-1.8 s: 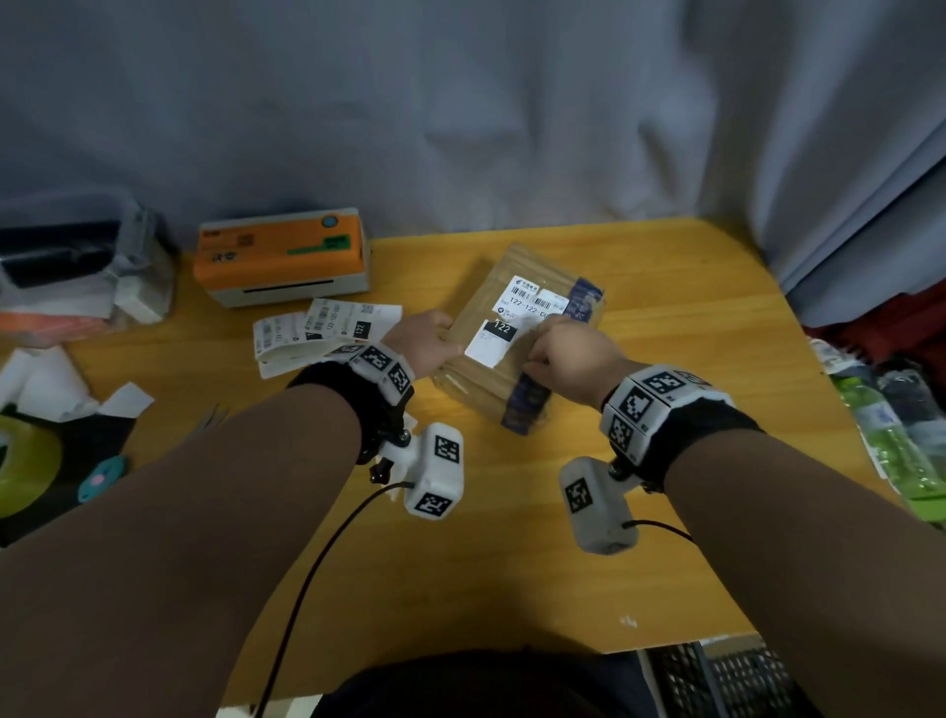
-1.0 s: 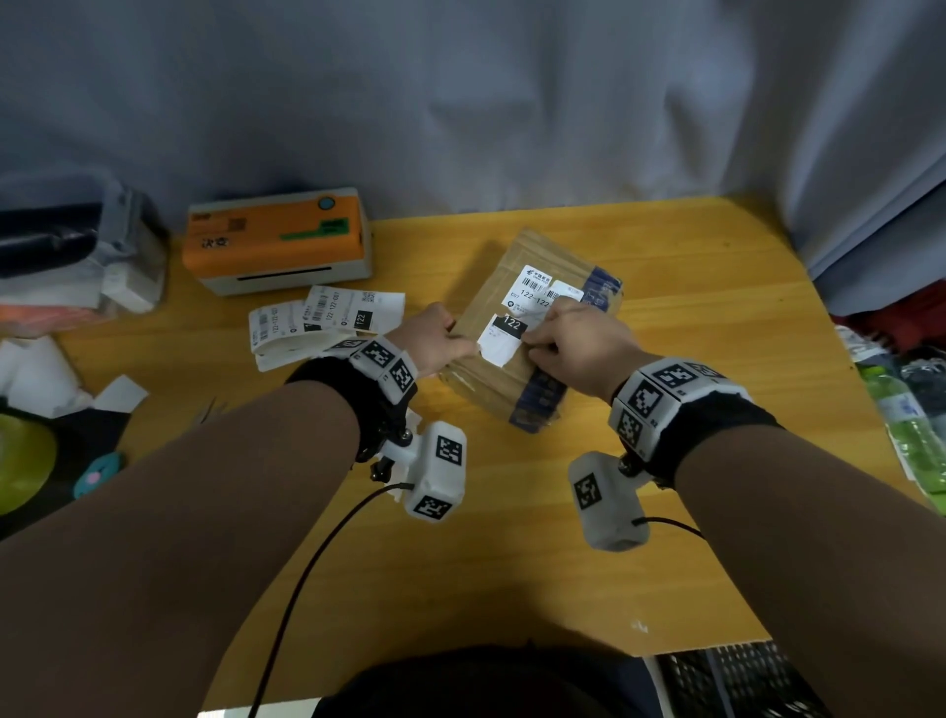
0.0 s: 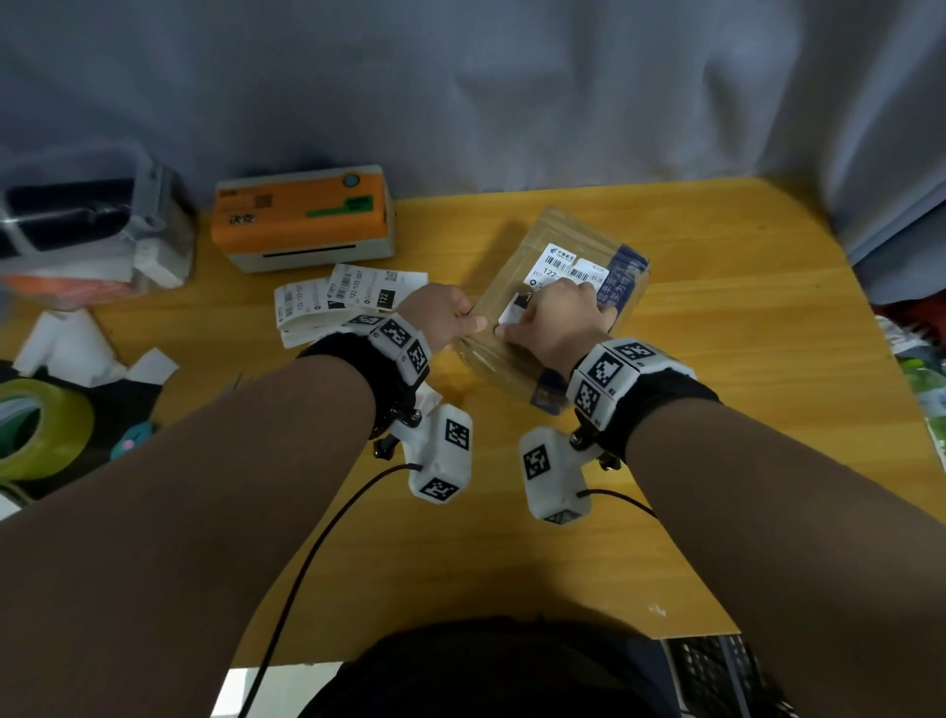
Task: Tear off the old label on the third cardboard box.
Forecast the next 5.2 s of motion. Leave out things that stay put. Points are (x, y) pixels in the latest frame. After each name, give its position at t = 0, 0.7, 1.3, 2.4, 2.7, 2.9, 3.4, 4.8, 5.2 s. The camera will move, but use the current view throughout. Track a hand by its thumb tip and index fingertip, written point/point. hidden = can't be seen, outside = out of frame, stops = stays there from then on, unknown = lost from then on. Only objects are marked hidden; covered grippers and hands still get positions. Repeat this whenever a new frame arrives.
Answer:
cardboard box with blue tape: (551, 308) (552, 309) (552, 310) (555, 309) (562, 308) (562, 312) (563, 310) (564, 316) (574, 313)
worn white shipping label: (556, 275) (556, 275) (558, 278) (552, 280) (564, 277) (567, 280) (573, 281) (593, 291) (617, 282)
left hand: (488, 320)/(467, 313) (486, 314)/(459, 317) (486, 321)/(500, 281) (489, 316)/(500, 277) (526, 293)/(509, 284) (527, 297)/(509, 287) (520, 310)/(505, 285) (531, 351)/(513, 284) (526, 334)/(520, 266)
right hand: (495, 322)/(531, 319) (522, 312)/(526, 340) (507, 325)/(538, 338) (544, 312)/(558, 326) (551, 317)/(570, 327) (551, 320)/(568, 335) (559, 310)/(576, 324) (622, 306)/(628, 310) (665, 281)/(669, 286)

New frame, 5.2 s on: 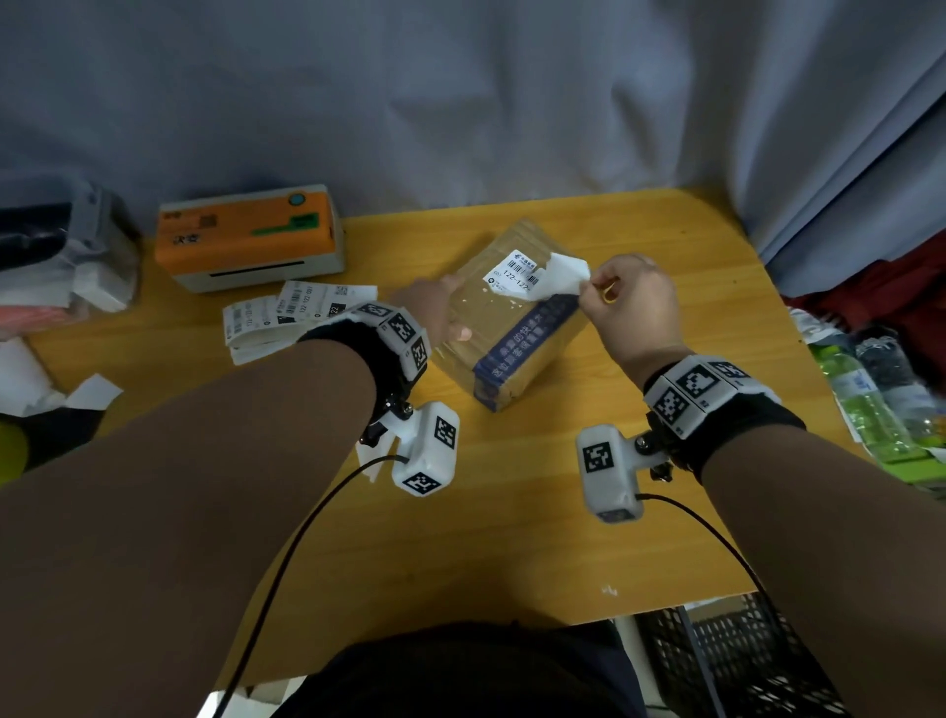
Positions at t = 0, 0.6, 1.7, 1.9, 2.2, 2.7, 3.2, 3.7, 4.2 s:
cardboard box with blue tape: (513, 314) (492, 310) (467, 308) (440, 320) (444, 321) (486, 320) (493, 320) (488, 318) (484, 320)
worn white shipping label: (532, 275) (448, 294) (448, 294) (448, 294) (448, 294) (448, 294) (488, 269) stops
left hand: (468, 336)/(460, 273) (450, 266)/(445, 288) (361, 398)/(350, 395) (353, 379)/(348, 382) (367, 319)/(350, 318) (437, 335)/(431, 277) (434, 335)/(459, 267) stops
right hand: (587, 278)/(591, 283) (560, 232)/(556, 228) (443, 349)/(440, 316) (431, 340)/(422, 314) (481, 335)/(500, 275) (504, 321)/(527, 282) (509, 313)/(519, 272) (514, 313)/(517, 272) (530, 279)/(522, 277)

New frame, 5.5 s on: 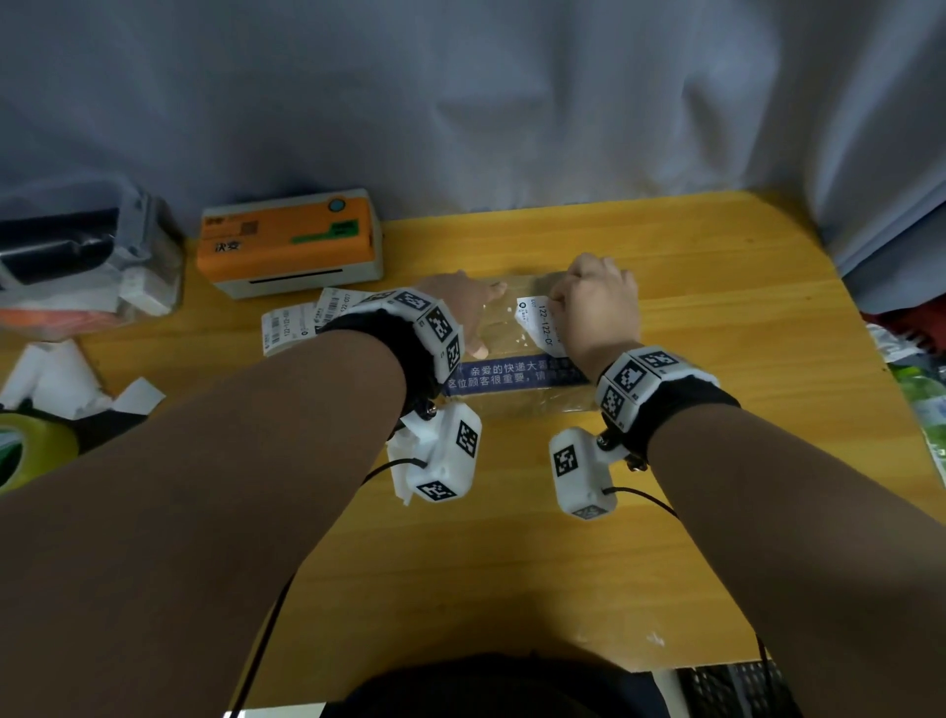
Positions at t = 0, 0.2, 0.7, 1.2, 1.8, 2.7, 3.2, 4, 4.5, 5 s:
cardboard box with blue tape: (525, 343) (524, 341) (528, 342) (532, 344) (532, 342) (541, 349) (551, 390) (554, 385) (536, 383) (546, 367)
worn white shipping label: (538, 323) (537, 323) (531, 328) (554, 347) (545, 330) (579, 365) (587, 385) (609, 406) (547, 306) (517, 387)
left hand: (477, 357)/(502, 279) (479, 356)/(503, 278) (478, 355)/(504, 277) (478, 359)/(499, 279) (479, 357)/(501, 277) (480, 357)/(500, 281) (553, 345)/(548, 329) (568, 335)/(559, 333) (509, 260)/(497, 264) (491, 336)/(480, 342)
right hand: (562, 291)/(555, 295) (561, 301)/(552, 302) (543, 321)/(545, 322) (560, 314)/(558, 323) (560, 307)/(537, 263) (570, 348)/(565, 344) (569, 373)/(563, 314) (560, 416)/(578, 325) (557, 416)/(578, 325) (567, 380)/(571, 342)

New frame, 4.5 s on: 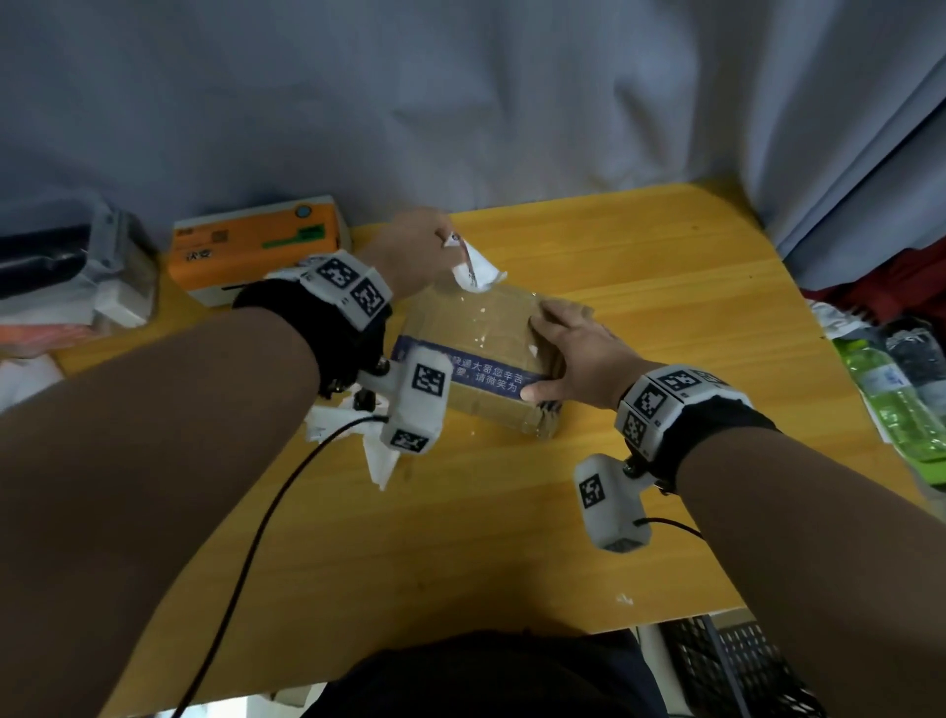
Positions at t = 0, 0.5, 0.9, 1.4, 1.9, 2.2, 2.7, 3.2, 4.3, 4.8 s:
cardboard box with blue tape: (488, 355) (500, 336) (504, 334) (502, 335) (505, 333) (503, 333) (502, 334) (479, 327) stops
worn white shipping label: (473, 268) (459, 329) (467, 325) (468, 301) (490, 261) (487, 264) (485, 268) (461, 308) (371, 389) (348, 384)
left hand: (462, 249)/(452, 254) (450, 320)/(442, 328) (467, 311)/(461, 316) (461, 283)/(459, 299) (489, 315)/(473, 262) (488, 326)/(470, 266) (487, 322)/(471, 271) (465, 306)/(464, 298) (358, 377)/(355, 371) (308, 389)/(312, 391)
right hand: (517, 392)/(534, 309) (525, 358)/(528, 325) (529, 350)/(536, 335) (529, 351)/(533, 331) (533, 348)/(526, 323) (536, 335)/(526, 325) (546, 334)/(542, 341) (484, 311)/(480, 311) (391, 377)/(385, 378) (360, 393)/(360, 400)

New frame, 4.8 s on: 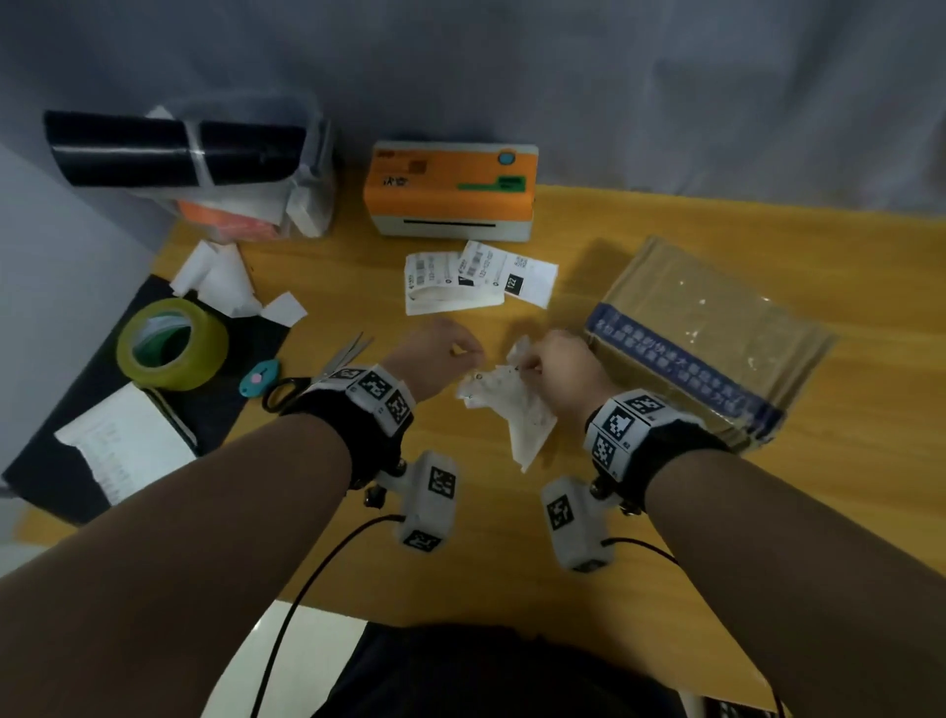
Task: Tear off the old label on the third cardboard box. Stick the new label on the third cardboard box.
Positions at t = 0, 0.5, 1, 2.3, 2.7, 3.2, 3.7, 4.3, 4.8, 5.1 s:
fresh white shipping label with backing: (507, 274) (507, 274) (503, 269) (683, 263) (741, 185) (654, 252) (632, 247) (627, 246) (644, 235) (665, 235)
left hand: (484, 350)/(481, 351) (494, 381)/(476, 384) (483, 264)/(448, 257) (647, 206)/(629, 222) (776, 200)/(797, 209) (730, 193)/(738, 196) (694, 189)/(693, 191) (687, 185)/(687, 190) (658, 205)/(666, 211) (603, 216)/(602, 227)
right hand: (526, 367)/(519, 371) (523, 364)/(515, 369) (523, 283)/(521, 282) (703, 186)/(704, 218) (776, 206)/(765, 185) (740, 200)/(720, 182) (708, 191)/(678, 183) (690, 187)/(688, 189) (690, 195)/(685, 204) (759, 177)/(752, 194)

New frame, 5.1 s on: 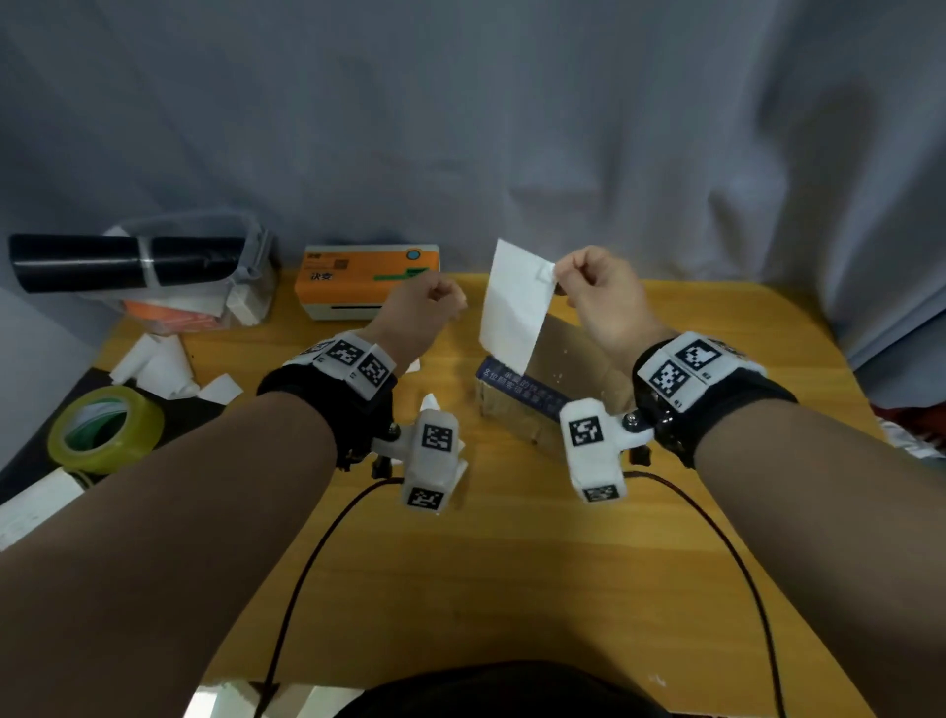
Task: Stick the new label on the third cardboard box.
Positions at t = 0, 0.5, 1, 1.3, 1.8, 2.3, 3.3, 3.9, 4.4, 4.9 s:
fresh white shipping label with backing: (516, 305) (521, 314) (513, 308) (514, 316) (513, 300) (501, 312) (525, 319) (504, 334) stops
left hand: (462, 293)/(465, 301) (515, 283)/(516, 294) (505, 289)/(504, 303) (516, 294)/(513, 303) (526, 286)/(517, 290) (506, 305)/(498, 311) (517, 285)/(517, 292) (507, 302)/(502, 312) (510, 301)/(508, 306) (516, 294)/(510, 306)
right hand: (558, 262)/(553, 273) (526, 277)/(517, 286) (540, 281)/(527, 285) (518, 272)/(520, 289) (519, 279)/(518, 283) (523, 289)/(519, 299) (519, 289)/(519, 298) (516, 290)/(521, 305) (507, 300)/(513, 303) (505, 306)/(521, 313)

